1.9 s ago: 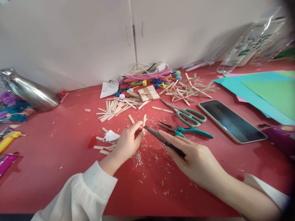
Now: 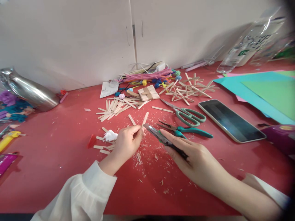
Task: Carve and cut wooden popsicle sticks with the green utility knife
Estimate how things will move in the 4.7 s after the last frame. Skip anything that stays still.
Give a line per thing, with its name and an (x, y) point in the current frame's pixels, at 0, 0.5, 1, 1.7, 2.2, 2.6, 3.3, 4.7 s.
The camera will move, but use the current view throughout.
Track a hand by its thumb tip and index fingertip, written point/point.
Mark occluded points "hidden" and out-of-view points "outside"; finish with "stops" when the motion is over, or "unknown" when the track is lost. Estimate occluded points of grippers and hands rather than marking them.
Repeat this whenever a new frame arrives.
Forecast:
green utility knife: (167, 142) (169, 146) (165, 129) (173, 128) (167, 133) (166, 134) (165, 135) (173, 144)
wooden popsicle stick: (145, 120) (144, 118) (139, 118) (147, 113) stops
left hand: (143, 129)/(144, 136) (142, 126)/(144, 134) (140, 124)/(144, 128) (146, 120)/(147, 130) (144, 122)/(146, 129) (146, 123)/(148, 131) (144, 123)/(147, 130) (145, 122)/(147, 127)
right hand: (171, 147)/(160, 131) (164, 143)/(157, 130) (171, 132)/(154, 126) (172, 132)/(162, 119) (170, 134)/(159, 122) (170, 135)/(159, 123) (171, 136)/(158, 124) (162, 132)/(168, 143)

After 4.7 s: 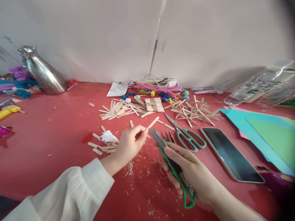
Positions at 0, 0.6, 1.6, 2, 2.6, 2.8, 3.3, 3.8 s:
green utility knife: (171, 162) (171, 162) (168, 150) (168, 150) (171, 150) (170, 150) (172, 165) (170, 161)
right hand: (163, 147)/(166, 160) (162, 147)/(165, 160) (167, 153)/(165, 154) (172, 156)/(168, 147) (168, 151)/(171, 161) (166, 152)/(170, 162) (163, 149)/(167, 166) (165, 151)/(170, 167)

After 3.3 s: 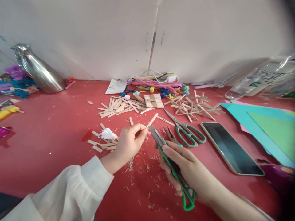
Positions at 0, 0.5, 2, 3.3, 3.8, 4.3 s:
green utility knife: (171, 161) (169, 156) (190, 132) hidden hidden hidden
wooden popsicle stick: (152, 121) (151, 120) (144, 125) (138, 130) (138, 132) (140, 130)
left hand: (147, 130)/(148, 136) (149, 128)/(149, 135) (137, 127)/(132, 136) (131, 134)/(136, 132) (130, 134)/(135, 134) (133, 136)/(138, 132)
right hand: (162, 145)/(166, 162) (164, 147)/(169, 163) (182, 135)/(177, 134) unknown

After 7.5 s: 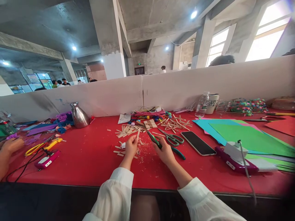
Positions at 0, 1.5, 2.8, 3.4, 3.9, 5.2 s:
green utility knife: (155, 140) (151, 146) (151, 145) (153, 145) (153, 146) (154, 147)
left hand: (139, 138)/(138, 137) (140, 139)/(141, 138) (140, 139)/(139, 136) (143, 139)/(144, 141) (144, 139)/(142, 137) (141, 140)/(143, 141)
right hand: (152, 144)/(153, 139) (148, 148)/(148, 143) (149, 148)/(149, 144) (152, 149)/(153, 145) stops

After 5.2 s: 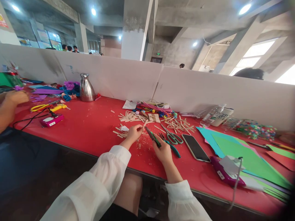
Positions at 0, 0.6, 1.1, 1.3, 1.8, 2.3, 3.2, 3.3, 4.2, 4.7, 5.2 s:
green utility knife: (154, 138) (152, 138) (153, 137) (153, 139) (153, 139) (152, 139) (154, 139) (153, 139) (158, 160) (154, 166) (157, 167)
wooden popsicle stick: (145, 124) (145, 126) (145, 125) (144, 125) (146, 126) (146, 124) (146, 124) (146, 124) (145, 137) (147, 145) (147, 143)
left hand: (144, 129)/(145, 130) (144, 128)/(143, 127) (143, 129)/(144, 132) (142, 128)/(143, 132) (144, 129)/(144, 131) (144, 128)/(144, 131) (143, 128)/(145, 130) (144, 128)/(145, 130) (144, 143)/(143, 147) (144, 150)/(143, 155) (144, 148)/(143, 152)
right hand: (152, 141)/(153, 136) (150, 141)/(150, 138) (153, 140)/(153, 137) (152, 140)/(152, 137) (151, 142)/(152, 136) (151, 139)/(150, 137) (153, 142)/(152, 134) (153, 142)/(152, 134) (159, 163)/(155, 152) (159, 172)/(155, 161) (157, 174)/(156, 160)

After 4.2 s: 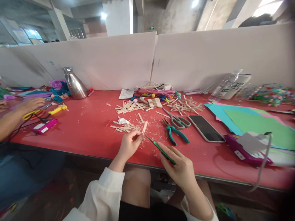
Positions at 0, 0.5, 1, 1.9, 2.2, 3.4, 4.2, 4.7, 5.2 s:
green utility knife: (163, 152) (159, 159) (162, 160) (163, 149) (165, 150) (169, 142) (157, 133) (161, 147) (159, 157)
wooden popsicle stick: (144, 128) (149, 136) (148, 134) (145, 131) (145, 132) (149, 136) (147, 139) (143, 139) (143, 141)
left hand: (144, 135)/(144, 139) (146, 142)/(145, 148) (145, 141)/(144, 145) (143, 139)/(143, 143) (143, 139)/(142, 143) (143, 138)/(146, 137) (146, 134)/(145, 137) (142, 128)/(142, 136) (143, 129)/(143, 136)
right hand: (164, 154)/(159, 143) (165, 166)/(159, 153) (163, 168)/(161, 153) (163, 154)/(160, 144) (164, 155)/(161, 144) (166, 148)/(167, 138) (155, 140)/(155, 135) (161, 156)/(160, 148) (159, 163)/(156, 151)

